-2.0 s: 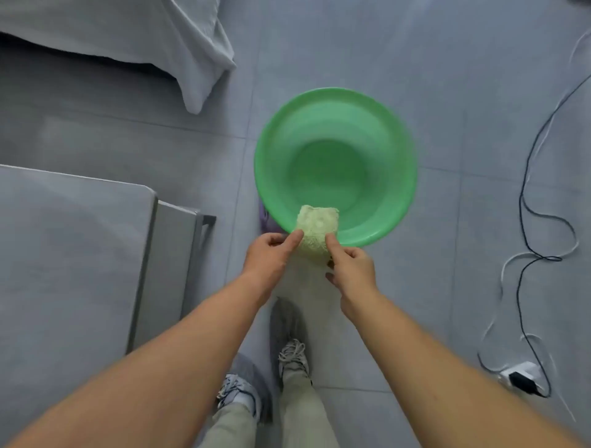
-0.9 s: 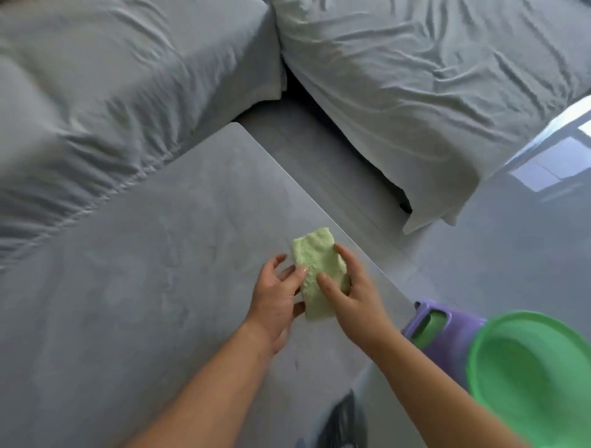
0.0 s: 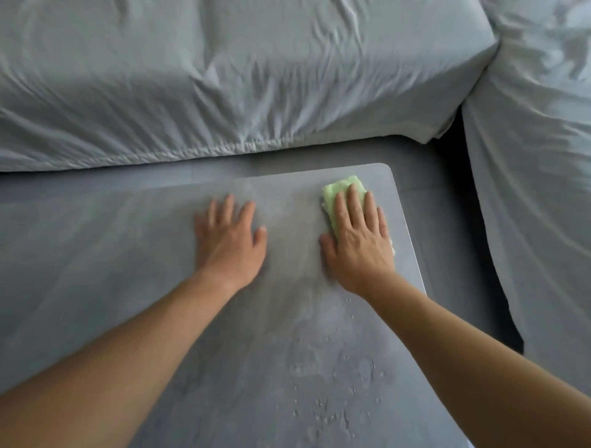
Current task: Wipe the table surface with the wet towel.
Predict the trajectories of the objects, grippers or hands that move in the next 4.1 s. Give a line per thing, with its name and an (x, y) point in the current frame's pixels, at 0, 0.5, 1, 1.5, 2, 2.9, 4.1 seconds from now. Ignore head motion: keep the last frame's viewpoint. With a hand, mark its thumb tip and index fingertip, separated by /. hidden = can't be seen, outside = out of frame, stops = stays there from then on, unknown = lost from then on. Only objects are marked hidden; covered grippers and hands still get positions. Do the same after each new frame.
light green folded towel: (345, 201) (325, 192) (339, 168) (334, 215) (311, 264) (265, 226) (298, 316)
left hand: (260, 227)/(247, 203) (254, 241)/(236, 208) (256, 245)/(234, 208) (256, 258)/(234, 221) (262, 301)/(234, 250) (254, 293)/(233, 251) (253, 353)/(232, 301)
right hand: (325, 233)/(342, 194) (336, 222)/(327, 187) (342, 189)/(348, 156) (336, 247)/(333, 210) (321, 295)/(312, 258) (279, 244)/(265, 216) (308, 346)/(299, 311)

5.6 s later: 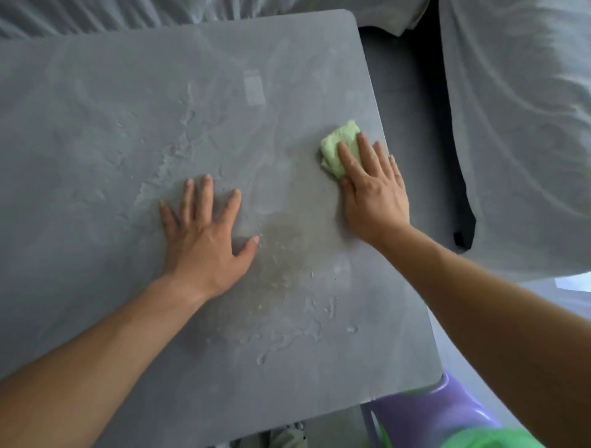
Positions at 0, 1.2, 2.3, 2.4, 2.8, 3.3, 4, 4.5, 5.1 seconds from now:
light green folded towel: (343, 150) (258, 165) (331, 236) (364, 204) (374, 174) (375, 256) (266, 275) (235, 343) (373, 313)
left hand: (255, 239)/(233, 194) (207, 261)/(185, 213) (261, 296)/(257, 254) (266, 296)/(262, 255) (279, 293)/(268, 254) (246, 310)/(232, 265) (198, 336)/(198, 294) (187, 354)/(198, 305) (219, 349)/(217, 306)
right hand: (343, 179)/(342, 146) (267, 197)/(261, 160) (342, 268)/(337, 231) (364, 234)/(365, 198) (372, 211)/(376, 170) (373, 290)/(377, 251) (276, 310)/(267, 272) (249, 379)/(236, 340) (372, 347)/(376, 309)

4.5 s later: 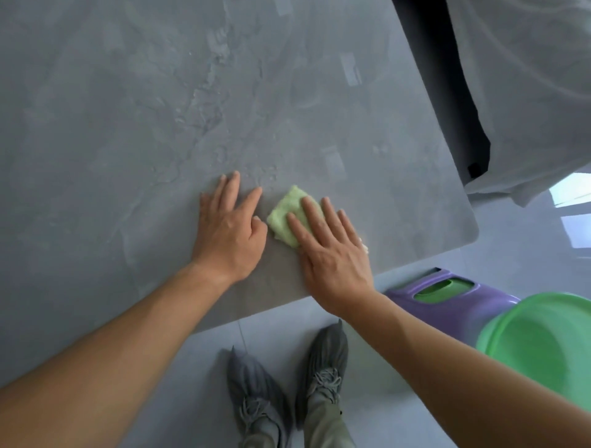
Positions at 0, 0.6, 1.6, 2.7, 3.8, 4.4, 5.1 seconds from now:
light green folded towel: (293, 216) (412, 182) (291, 148) outside outside (231, 6) (212, 48)
left hand: (255, 219)/(255, 189) (278, 226)/(272, 191) (210, 209)/(202, 181) (183, 45)/(174, 27) (168, 63)/(150, 47) (170, 67)/(151, 46) (171, 69)/(149, 43)
right hand: (307, 249)/(293, 212) (414, 212)/(414, 180) (294, 186)/(291, 148) outside outside (250, 25)/(233, 1) (230, 74)/(213, 44)

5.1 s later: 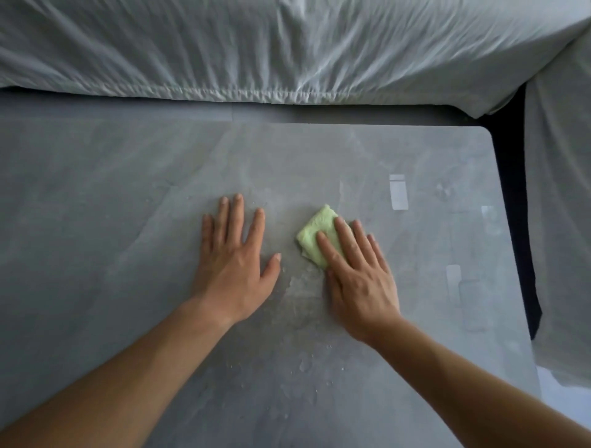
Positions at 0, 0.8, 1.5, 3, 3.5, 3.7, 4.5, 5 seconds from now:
light green folded towel: (321, 236) (303, 248) (331, 269) (358, 354) (275, 348) (289, 312) (295, 377) (248, 402)
left hand: (275, 256)/(256, 212) (275, 307)/(256, 259) (265, 327)/(246, 277) (239, 402)/(223, 345) (233, 417)/(222, 358) (235, 418)/(223, 359) (221, 444)/(210, 387) outside/(205, 390)
right hand: (333, 271)/(323, 233) (322, 280)/(304, 244) (334, 306)/(332, 265) (350, 395)/(355, 348) (296, 379)/(280, 345) (297, 349)/(288, 307) (296, 417)/(296, 372) (261, 443)/(250, 400)

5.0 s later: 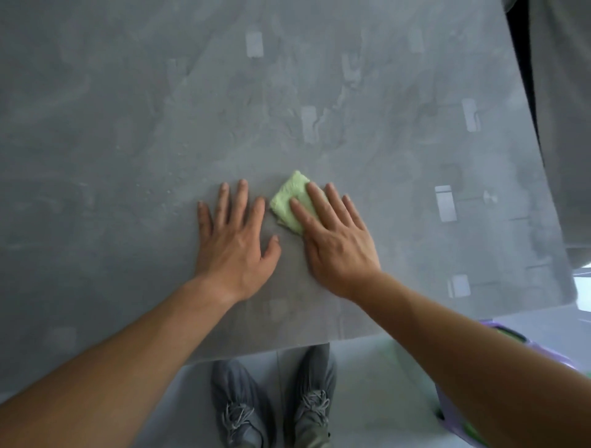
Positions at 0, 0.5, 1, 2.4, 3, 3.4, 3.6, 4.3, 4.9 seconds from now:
light green folded towel: (295, 202) (365, 209) (329, 203) (280, 245) (288, 163) (327, 60) (309, 57) outside outside
left hand: (274, 238)/(257, 198) (278, 262)/(263, 220) (249, 279)/(245, 239) (205, 280)/(204, 243) (222, 220)/(207, 175) (231, 115)/(204, 68) (232, 72)/(202, 27) (229, 70)/(204, 32) (222, 72)/(203, 31)
right hand: (310, 236)/(297, 201) (368, 243)/(366, 206) (326, 243)/(330, 200) (292, 282)/(284, 239) (294, 197)/(290, 158) (323, 92)/(328, 58) (319, 81)/(313, 55) (298, 13)/outside outside

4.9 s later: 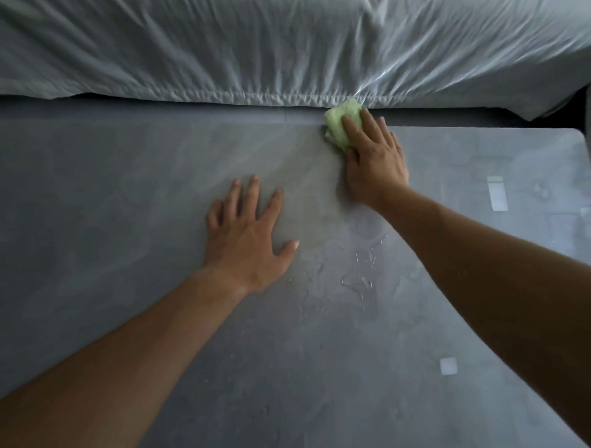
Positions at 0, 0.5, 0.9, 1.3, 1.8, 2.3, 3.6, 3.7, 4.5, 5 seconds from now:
light green folded towel: (344, 124) (342, 160) (355, 205) (326, 233) (317, 159) (319, 180) (283, 301) (293, 265) (364, 296) (328, 277)
left hand: (295, 238)/(276, 187) (293, 234)/(274, 189) (293, 235)/(274, 189) (282, 233)/(267, 195) (272, 254)/(262, 210) (269, 269)/(260, 228) (245, 320)/(237, 271) (248, 335)/(235, 282) (273, 350)/(260, 298) (241, 376)/(228, 318)
right hand: (351, 148)/(349, 117) (350, 188)/(344, 156) (367, 234)/(358, 200) (339, 267)/(329, 229) (331, 188)/(322, 154) (330, 210)/(320, 176) (302, 339)/(286, 297) (309, 300)/(297, 261) (380, 329)/(366, 291) (335, 314)/(331, 270)

